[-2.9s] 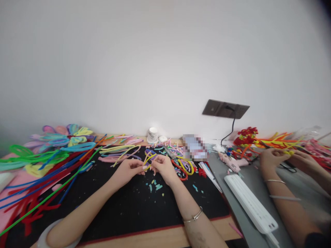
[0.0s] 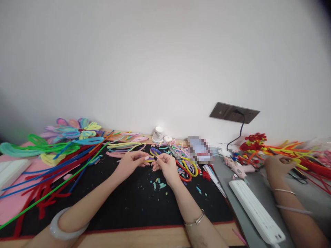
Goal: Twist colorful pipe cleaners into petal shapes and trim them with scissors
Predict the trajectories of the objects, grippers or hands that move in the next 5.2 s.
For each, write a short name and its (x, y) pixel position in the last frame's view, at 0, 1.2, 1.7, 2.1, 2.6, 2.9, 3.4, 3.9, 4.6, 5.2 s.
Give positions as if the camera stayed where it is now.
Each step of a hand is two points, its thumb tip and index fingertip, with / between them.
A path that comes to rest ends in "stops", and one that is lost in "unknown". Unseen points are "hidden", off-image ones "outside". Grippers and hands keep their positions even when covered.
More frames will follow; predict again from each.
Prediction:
yellow and purple pipe cleaner petal: (151, 160) (149, 167) (150, 165) (151, 165) (147, 170) (151, 164) (154, 165) (152, 165) (143, 175) (154, 165)
left hand: (148, 157)/(150, 156) (150, 167)/(143, 175) (146, 166)/(145, 171) (146, 168)/(147, 171) (153, 163)/(147, 172) (151, 164)/(147, 173) (149, 166)/(149, 173) (147, 167)/(149, 171) (151, 167)/(146, 175) (148, 167)/(150, 169)
right hand: (155, 157)/(156, 159) (154, 166)/(156, 173) (152, 163)/(154, 172) (155, 165)/(156, 170) (155, 162)/(159, 170) (155, 159)/(157, 170) (156, 163)/(159, 170) (156, 162)/(158, 169) (154, 164)/(158, 171) (155, 166)/(159, 169)

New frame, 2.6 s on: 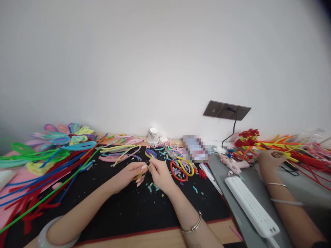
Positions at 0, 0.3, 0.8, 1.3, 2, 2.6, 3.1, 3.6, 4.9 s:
yellow and purple pipe cleaner petal: (142, 173) (146, 167) (149, 167) (147, 167) (137, 178) (149, 167) (140, 171) (140, 164) (144, 164)
red and yellow scissors: (182, 169) (182, 169) (182, 169) (182, 169) (182, 169) (182, 169) (182, 169) (179, 167) (167, 183)
left hand: (147, 166)/(142, 175) (145, 166)/(142, 175) (144, 168)/(144, 175) (142, 169)/(144, 174) (145, 169)/(140, 178) (143, 169)/(146, 171) (146, 165)/(145, 174) (144, 159)/(144, 163) (147, 160)/(145, 166)
right hand: (150, 164)/(154, 172) (150, 161)/(152, 172) (151, 165)/(154, 171) (151, 164)/(153, 171) (149, 166)/(152, 173) (150, 168)/(154, 171) (156, 162)/(156, 169) (184, 169)/(183, 166) (159, 181)/(168, 184)

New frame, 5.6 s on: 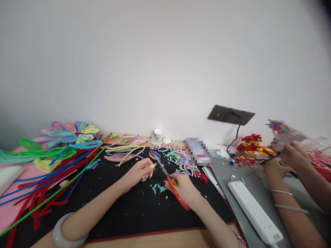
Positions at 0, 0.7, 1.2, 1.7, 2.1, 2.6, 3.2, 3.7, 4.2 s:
yellow and purple pipe cleaner petal: (152, 167) (155, 172) (153, 168) (153, 170) (153, 167) (151, 160) stops
red and yellow scissors: (174, 187) (192, 176) stops
left hand: (156, 165)/(151, 169) (156, 170)/(159, 169) (153, 164)/(151, 172) (153, 164)/(148, 173) (149, 161)/(149, 166) (132, 154)/(131, 154) (121, 150)/(126, 145) (125, 155)/(124, 158) (117, 150)/(119, 150)
right hand: (167, 182)/(173, 187) (170, 169)/(171, 174) (161, 168)/(164, 177) (160, 171)/(163, 180) (163, 169)/(162, 178) (160, 154)/(160, 154) (141, 154)/(136, 153) (130, 155)/(131, 155) (141, 150)/(139, 153)

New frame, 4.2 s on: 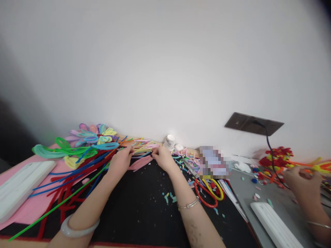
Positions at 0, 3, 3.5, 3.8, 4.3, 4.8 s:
pale peach pipe cleaners: hidden (126, 141) (152, 159) (151, 179) (153, 185) (152, 186)
bunch of short pastel pipe cleaners: (142, 149) (142, 164) stops
left hand: (132, 153)/(134, 153) (126, 143)/(127, 144) (153, 156)/(151, 166) (162, 168)/(160, 177) (166, 172)/(163, 181) (166, 173)/(164, 183)
right hand: (154, 155)/(153, 158) (167, 152)/(167, 157) (158, 147)/(158, 153) (165, 162)/(164, 172) (167, 171)/(163, 175) (168, 169)/(165, 177)

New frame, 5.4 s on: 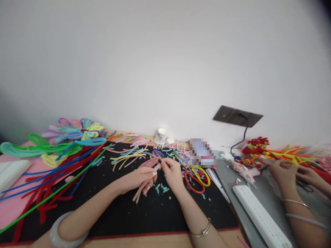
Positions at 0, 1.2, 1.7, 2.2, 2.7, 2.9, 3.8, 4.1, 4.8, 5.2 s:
pale peach pipe cleaners: (147, 180) (148, 176) (147, 178) (147, 179) (148, 188) (149, 187) (153, 178) (152, 163) (147, 158) (148, 159)
left hand: (158, 171)/(155, 180) (152, 174)/(149, 183) (151, 176)/(147, 185) (153, 175)/(149, 184) (156, 182)/(153, 193) (156, 186)/(155, 194) (156, 184)/(157, 186) (155, 169)/(153, 175) (153, 160)/(151, 162) (154, 162)/(151, 165)
right hand: (162, 161)/(159, 167) (165, 163)/(171, 167) (163, 165)/(169, 172) (165, 159)/(169, 166) (156, 170)/(157, 173) (157, 170)/(157, 173) (161, 162)/(162, 168) (159, 163)/(158, 165) (157, 164)/(160, 171) (155, 168)/(156, 175)

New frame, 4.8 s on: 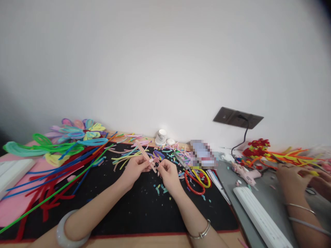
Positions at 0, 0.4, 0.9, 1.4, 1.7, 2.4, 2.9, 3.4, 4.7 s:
pale peach pipe cleaners: (147, 158) (148, 159) (148, 158) (152, 162) (156, 175) (160, 172) (160, 170) (164, 166) (164, 166)
left hand: (154, 160)/(152, 163) (155, 162)/(151, 166) (153, 160)/(151, 164) (156, 165)/(153, 169) (161, 181)/(156, 184) (162, 181)/(158, 187) (162, 180)/(156, 186) (162, 179)/(157, 182) (155, 179)/(162, 172)
right hand: (158, 164)/(161, 171) (156, 168)/(157, 176) (156, 168)/(156, 175) (163, 161)/(162, 173) (156, 168)/(158, 169) (159, 165)/(162, 169) (160, 164)/(162, 169) (165, 160)/(167, 165) (168, 158)/(169, 163)

